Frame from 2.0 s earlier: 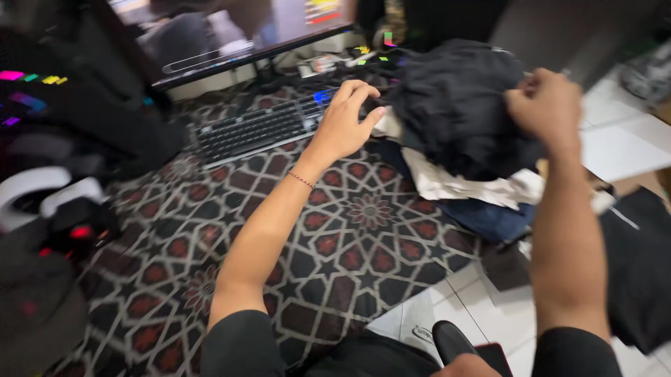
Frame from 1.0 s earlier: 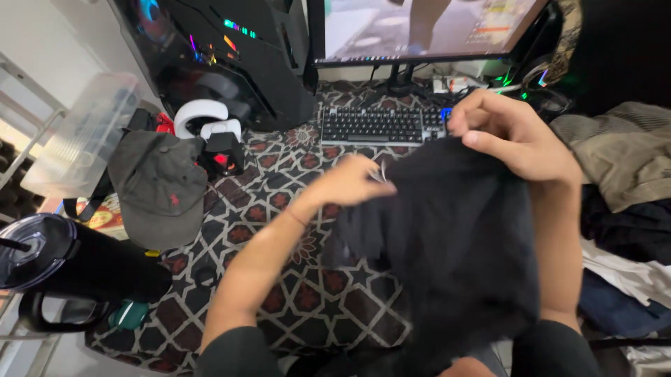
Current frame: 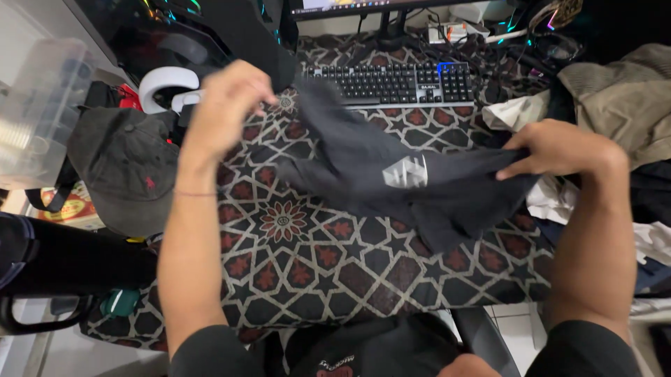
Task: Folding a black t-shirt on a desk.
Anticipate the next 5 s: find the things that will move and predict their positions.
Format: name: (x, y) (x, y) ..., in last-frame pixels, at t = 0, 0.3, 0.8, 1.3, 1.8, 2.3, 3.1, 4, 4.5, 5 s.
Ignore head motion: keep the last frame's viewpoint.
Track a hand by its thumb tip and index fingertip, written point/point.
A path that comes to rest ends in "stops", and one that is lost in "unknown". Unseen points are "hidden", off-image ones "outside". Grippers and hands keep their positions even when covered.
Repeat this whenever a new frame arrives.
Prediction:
black t-shirt with rose print: (409, 183) (400, 196) (413, 195) (391, 186) (392, 139) (407, 143) (379, 128) (375, 198) stops
left hand: (261, 86)/(266, 92) (351, 170)/(356, 122) (367, 196)/(381, 165) (333, 158)/(318, 136) (269, 124)/(249, 104) (247, 95)/(259, 77) (184, 138)/(180, 124) (248, 221)/(250, 204) (256, 252)/(257, 218) (254, 237)/(249, 208)
right hand: (501, 180)/(503, 159) (452, 176)/(441, 166) (455, 153)/(444, 149) (467, 188)/(461, 168) (569, 101)/(551, 92) (575, 81)/(567, 72) (634, 128)/(624, 121) (462, 259)/(454, 224) (456, 258)/(449, 235) (459, 240)/(456, 223)

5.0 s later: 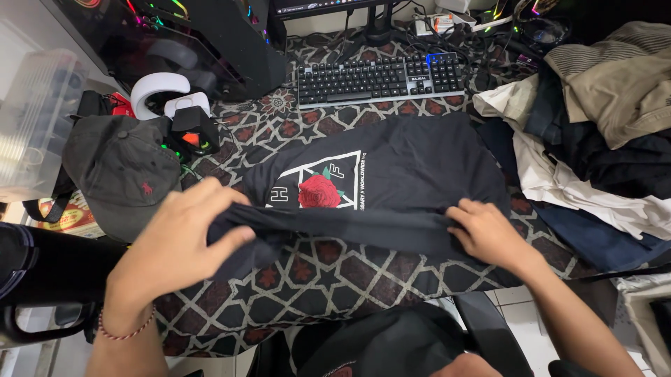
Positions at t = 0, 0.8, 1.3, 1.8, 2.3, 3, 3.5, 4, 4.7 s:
black t-shirt with rose print: (367, 191) (385, 182) (353, 63) (389, 129) (364, 206) stops
left hand: (246, 237)/(240, 208) (152, 205)/(157, 177) (171, 22)/outside (155, 219)/(173, 185) (240, 342)/(249, 311) (261, 134)/(256, 135) (248, 106)/(244, 101) (235, 98)/(236, 97) (251, 110)/(243, 104)

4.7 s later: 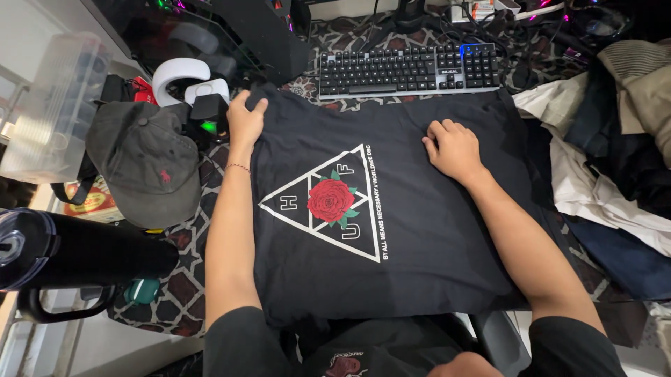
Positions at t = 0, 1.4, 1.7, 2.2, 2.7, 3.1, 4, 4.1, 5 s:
left hand: (266, 104)/(257, 97) (328, 193)/(315, 146) (304, 191)/(286, 153) (263, 184)/(256, 167) (314, 164)/(315, 144) (330, 143)/(325, 122) (341, 125)/(329, 99) (338, 121)/(330, 96) (323, 100)/(316, 87)
right hand: (424, 139)/(433, 138) (455, 121)/(466, 95) (461, 114)/(470, 93) (464, 117)/(472, 101) (468, 118)/(481, 97) (470, 118)/(487, 96) (483, 108)/(501, 91) (495, 100)/(507, 89) (506, 90)/(518, 85)

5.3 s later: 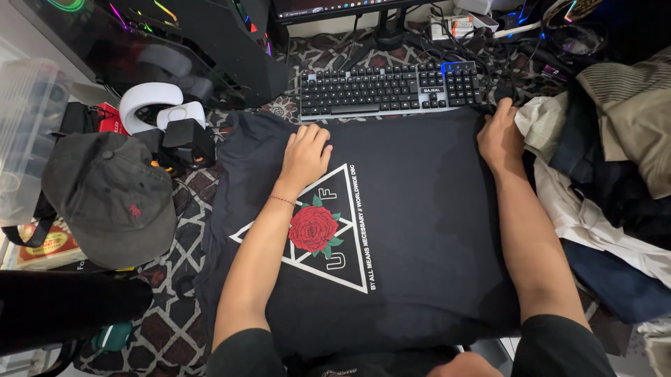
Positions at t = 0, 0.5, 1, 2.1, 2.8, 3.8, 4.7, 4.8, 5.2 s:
left hand: (328, 146)/(326, 139) (342, 153)/(337, 128) stops
right hand: (487, 115)/(500, 109) (478, 119)/(497, 107) (453, 129)/(462, 113) (463, 128)/(476, 110) (477, 128)/(475, 106) (477, 129)/(483, 104) (473, 122)/(487, 107) (479, 123)/(485, 114) (493, 113)/(495, 107)

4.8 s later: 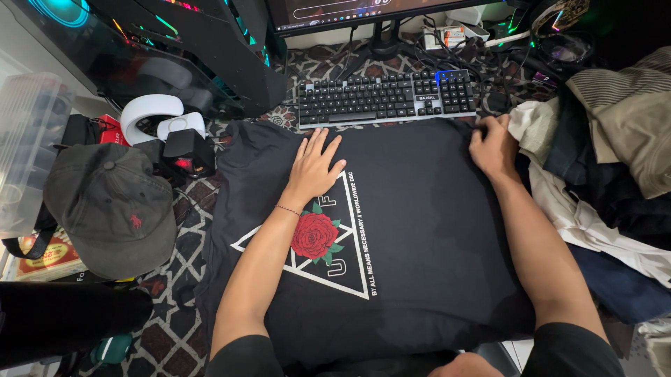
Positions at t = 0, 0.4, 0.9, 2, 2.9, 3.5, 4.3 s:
black t-shirt with rose print: (371, 239) (371, 238) (371, 239) (382, 258) (380, 279) stops
left hand: (343, 162)/(339, 136) (342, 159)/(338, 135) (314, 145)/(312, 134) (273, 182)/(271, 166) (253, 238)/(260, 222) (255, 263)/(257, 237) (249, 255)/(249, 249)
right hand: (475, 129)/(480, 120) (488, 120)/(489, 113) (487, 120)/(488, 114) (498, 174)/(494, 168) (505, 212)/(499, 204) stops

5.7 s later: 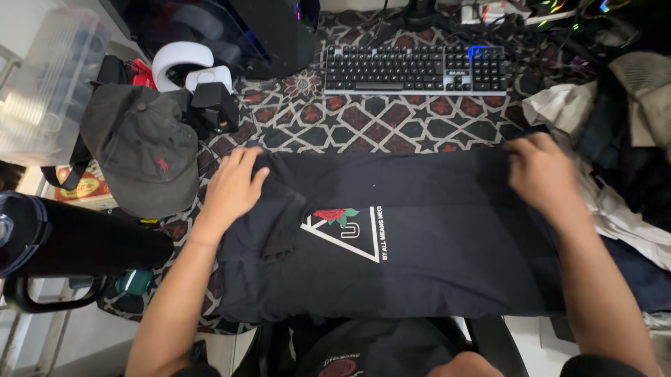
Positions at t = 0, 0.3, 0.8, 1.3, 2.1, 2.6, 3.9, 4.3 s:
black t-shirt with rose print: (386, 235) (383, 240) (384, 239) (384, 234) (379, 219) (378, 217) (381, 210) (382, 211)
dark gray baseball cap: (139, 150) (139, 150) (139, 150) (139, 150) (152, 149) stops
left hand: (267, 173)/(261, 157) (248, 154)/(238, 149) (257, 154)/(254, 150) (249, 144)/(240, 143) (252, 129)/(242, 126) (255, 137)/(250, 128) (293, 152)/(290, 126) (303, 196)/(273, 148)
right hand: (516, 159)/(509, 149) (492, 158)/(496, 147) (499, 148)/(504, 141) (502, 141)/(509, 136) (494, 116)/(497, 113) (495, 116)/(498, 113) (479, 139)/(478, 114) (459, 168)/(474, 129)

